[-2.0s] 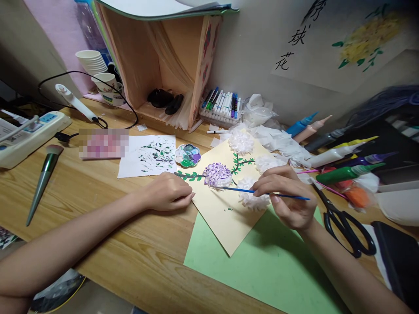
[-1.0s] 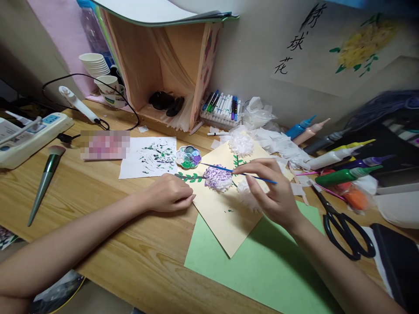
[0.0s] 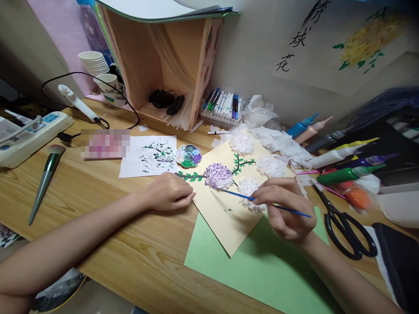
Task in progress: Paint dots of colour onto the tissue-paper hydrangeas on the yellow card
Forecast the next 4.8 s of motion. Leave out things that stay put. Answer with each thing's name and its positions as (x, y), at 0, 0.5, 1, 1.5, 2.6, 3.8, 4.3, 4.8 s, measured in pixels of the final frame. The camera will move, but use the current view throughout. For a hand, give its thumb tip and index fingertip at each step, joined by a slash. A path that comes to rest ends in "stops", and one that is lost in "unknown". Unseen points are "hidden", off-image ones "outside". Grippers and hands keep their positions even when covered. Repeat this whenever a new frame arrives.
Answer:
thin blue paintbrush: (262, 201) (258, 203) (260, 207) (264, 194) (274, 189) (268, 193) (271, 190) (268, 187)
right hand: (269, 202)/(256, 206) (266, 203)/(252, 208) (266, 206)/(252, 211) (274, 195)/(260, 199) (287, 189)/(273, 194) (280, 195)/(268, 197) (285, 193)/(272, 193) (283, 190)/(273, 190)

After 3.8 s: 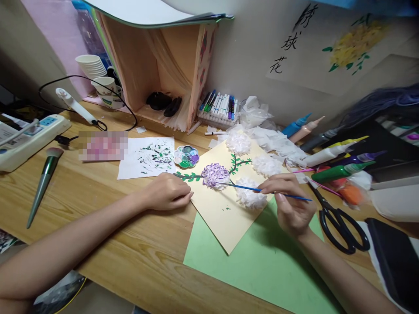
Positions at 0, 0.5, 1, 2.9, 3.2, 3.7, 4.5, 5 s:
thin blue paintbrush: (263, 191) (266, 188) (263, 185) (267, 192) (274, 186) (221, 159) (276, 186) (270, 189)
left hand: (190, 193)/(177, 200) (189, 193)/(177, 200) (190, 192)/(177, 200) (189, 193)/(177, 200) (190, 194)/(177, 200) (190, 195)/(177, 202) (235, 258)/(243, 240) (228, 248)/(225, 237)
right hand: (274, 193)/(263, 194) (279, 190)/(267, 191) (278, 187)/(268, 188) (278, 193)/(266, 195) (284, 187)/(270, 188) (227, 158)/(217, 161) (287, 191)/(278, 190) (278, 194)/(270, 190)

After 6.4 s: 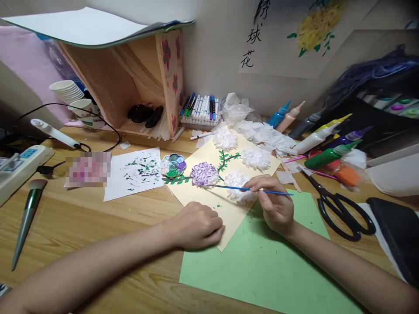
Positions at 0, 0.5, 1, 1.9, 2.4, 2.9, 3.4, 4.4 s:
right hand: (258, 192)/(251, 192) (257, 192)/(250, 192) (258, 192)/(252, 192) (265, 185)/(257, 187) (264, 183)/(257, 184) (265, 186)/(257, 188) (257, 193)/(249, 194) (259, 197)/(249, 198)

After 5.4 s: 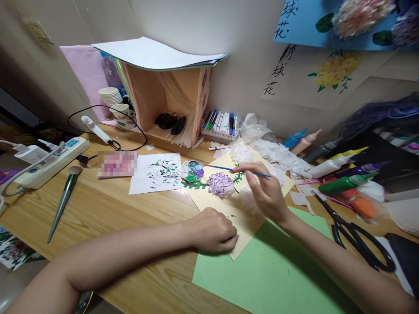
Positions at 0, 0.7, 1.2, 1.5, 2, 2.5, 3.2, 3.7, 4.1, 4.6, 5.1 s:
thin blue paintbrush: (238, 171) (270, 195) (270, 196) (272, 195) (270, 194) (270, 192) (272, 191) (275, 190) (275, 188) (227, 171) (224, 171)
right hand: (246, 173)/(235, 173) (283, 194)/(272, 196) (281, 196)/(270, 197) (285, 194)/(273, 195) (283, 192)/(271, 194) (283, 191)/(271, 191) (286, 189)/(276, 190) (289, 188)/(279, 189) (291, 187)/(281, 189) (233, 172)/(225, 173) (231, 171)/(223, 173)

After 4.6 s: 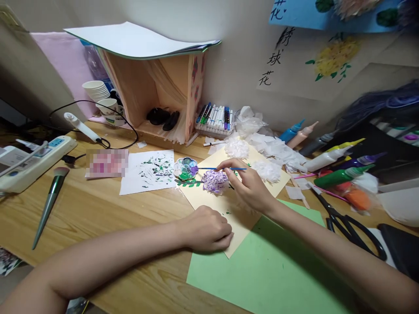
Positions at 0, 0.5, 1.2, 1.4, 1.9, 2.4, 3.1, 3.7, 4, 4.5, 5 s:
thin blue paintbrush: (220, 168) (217, 169) (269, 184) (264, 185) (263, 186) (260, 186) (264, 186) (267, 188) (264, 194) (261, 198) (261, 198)
right hand: (226, 169)/(218, 170) (224, 168)/(216, 170) (279, 183)/(275, 182) (276, 181)/(272, 181) (271, 182)/(268, 185) (269, 183)/(266, 186) (272, 182)/(269, 185) (273, 185)/(269, 188) (272, 191)/(266, 196) (270, 198)/(262, 202) (269, 199)/(262, 202)

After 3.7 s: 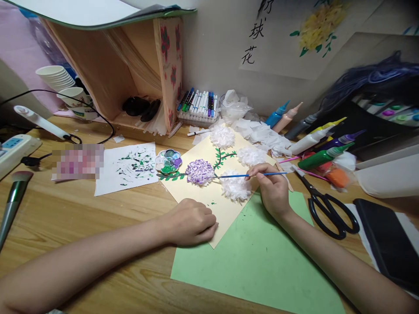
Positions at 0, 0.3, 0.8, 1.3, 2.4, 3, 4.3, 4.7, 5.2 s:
thin blue paintbrush: (250, 175) (247, 182) (244, 187) (243, 187) (245, 188) (246, 184) (247, 195) (238, 203) (240, 204)
right hand: (256, 173)/(252, 176) (254, 179)/(249, 184) (252, 185)/(245, 191) (251, 186)/(245, 191) (252, 188)/(246, 193) (251, 185)/(242, 187) (253, 199)/(245, 202) (244, 204)/(232, 209) (244, 206)/(233, 210)

